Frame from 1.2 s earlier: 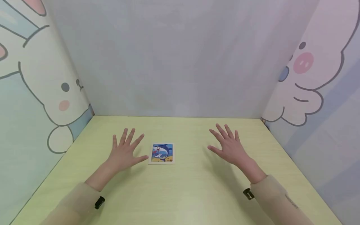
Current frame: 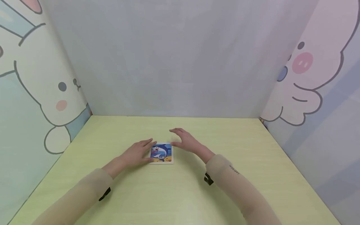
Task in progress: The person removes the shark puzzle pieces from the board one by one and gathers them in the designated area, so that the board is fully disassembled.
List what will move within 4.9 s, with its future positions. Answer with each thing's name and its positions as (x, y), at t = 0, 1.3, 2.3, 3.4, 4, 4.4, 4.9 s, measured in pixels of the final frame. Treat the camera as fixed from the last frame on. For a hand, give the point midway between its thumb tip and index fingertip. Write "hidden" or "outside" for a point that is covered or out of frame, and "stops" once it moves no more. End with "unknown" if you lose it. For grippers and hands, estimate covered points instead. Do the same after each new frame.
left hand: (154, 152) (160, 156) (162, 160) stops
right hand: (169, 138) (171, 148) stops

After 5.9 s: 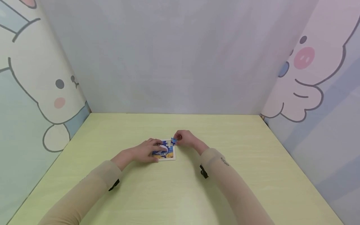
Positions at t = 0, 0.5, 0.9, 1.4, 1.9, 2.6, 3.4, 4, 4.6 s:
light blue corner puzzle piece: (174, 141) (174, 140) (176, 139) (192, 136) (202, 136) stops
left hand: (162, 157) (162, 157) (162, 156) (162, 157) (162, 156) (161, 154) (157, 151) stops
right hand: (175, 142) (175, 142) (177, 139) (194, 135) (204, 136) (207, 136) (189, 133) (171, 140) (165, 145)

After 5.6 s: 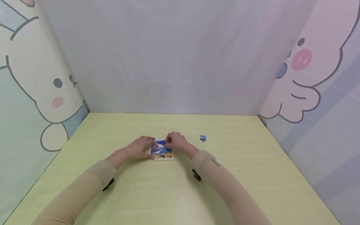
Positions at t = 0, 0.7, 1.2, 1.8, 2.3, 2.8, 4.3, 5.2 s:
dark blue edge puzzle piece: (161, 142) (161, 143) (161, 142) (161, 142) (161, 142) (161, 142) (161, 141) (170, 137)
right hand: (164, 146) (164, 146) (163, 146) (164, 145) (163, 145) (163, 145) (164, 144) (174, 139)

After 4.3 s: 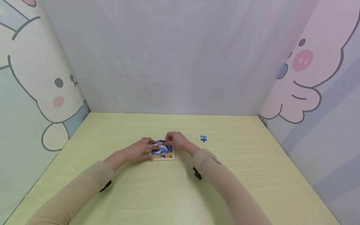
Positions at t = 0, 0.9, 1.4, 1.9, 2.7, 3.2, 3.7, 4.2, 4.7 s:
dark blue edge puzzle piece: (161, 141) (171, 137) (185, 134) (191, 137) stops
right hand: (164, 144) (174, 139) (187, 134) (194, 137) (195, 136) (185, 132) (170, 135) (160, 142) (156, 146)

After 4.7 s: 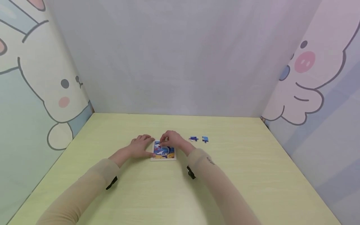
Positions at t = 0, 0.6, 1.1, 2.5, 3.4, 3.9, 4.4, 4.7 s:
blue and white corner puzzle piece: (157, 144) (157, 144) (158, 144) (158, 143) (159, 142) (162, 139) (174, 136) (179, 136)
right hand: (158, 146) (159, 147) (159, 146) (158, 143) (159, 141) (162, 137) (175, 135) (180, 134)

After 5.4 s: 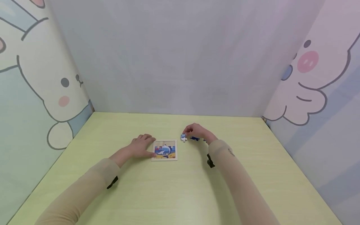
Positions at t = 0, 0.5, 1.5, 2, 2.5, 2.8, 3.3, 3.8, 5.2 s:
blue patterned side puzzle piece: (172, 149) (172, 149) (172, 149) (172, 149) (172, 149) (172, 148) (173, 148) (174, 148) (203, 148)
right hand: (185, 135) (184, 136) (173, 149) (172, 152) (173, 152) (173, 151) (174, 148) (175, 148) (206, 147)

